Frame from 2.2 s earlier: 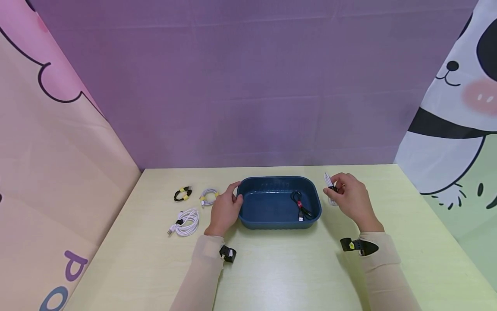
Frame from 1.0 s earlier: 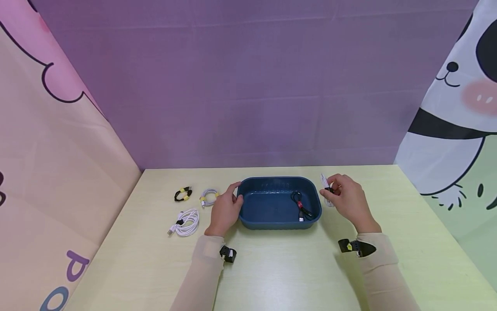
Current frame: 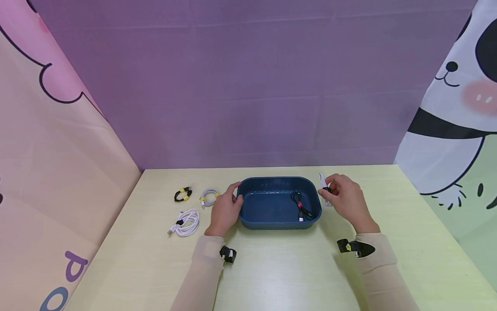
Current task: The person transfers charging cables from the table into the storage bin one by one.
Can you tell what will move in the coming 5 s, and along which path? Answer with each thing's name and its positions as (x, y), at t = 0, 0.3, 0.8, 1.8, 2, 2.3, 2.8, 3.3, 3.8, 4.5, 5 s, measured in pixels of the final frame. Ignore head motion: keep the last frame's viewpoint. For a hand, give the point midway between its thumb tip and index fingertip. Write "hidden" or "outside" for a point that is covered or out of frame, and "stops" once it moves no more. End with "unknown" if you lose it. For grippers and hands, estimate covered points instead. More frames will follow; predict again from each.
white coiled charging cable with black strap: (325, 190) (325, 190) (323, 190) (319, 191) (319, 191) (317, 191) (316, 191) (314, 193) (312, 193) (307, 194) (303, 195)
right hand: (314, 188) (314, 187) (312, 187) (308, 188) (307, 189) (306, 189) (304, 189) (303, 189) (300, 190) (296, 193) (293, 194)

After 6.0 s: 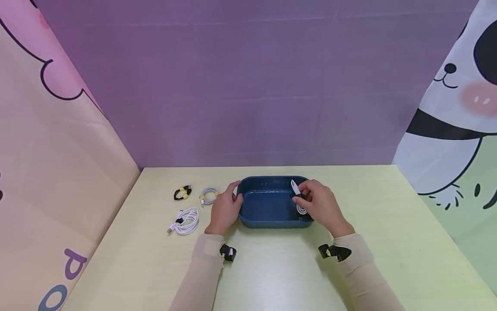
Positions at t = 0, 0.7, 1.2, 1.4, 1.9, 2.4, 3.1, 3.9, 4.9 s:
white coiled charging cable with black strap: (299, 196) (301, 195) (298, 194) (296, 194) (292, 197) (290, 198) (289, 199) (289, 202) (288, 205)
right hand: (288, 196) (289, 195) (286, 193) (284, 193) (280, 196) (279, 197) (279, 197) (278, 201) (277, 203)

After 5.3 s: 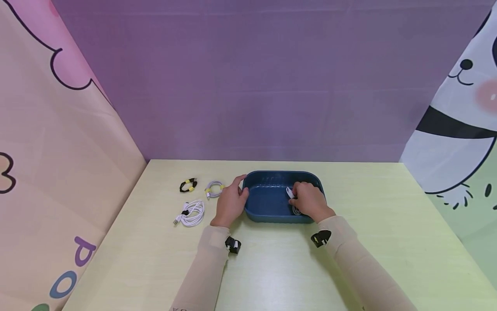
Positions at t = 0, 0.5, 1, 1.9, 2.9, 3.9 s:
right hand: (284, 199) (285, 199) (286, 194) (315, 183) (311, 190) (311, 190)

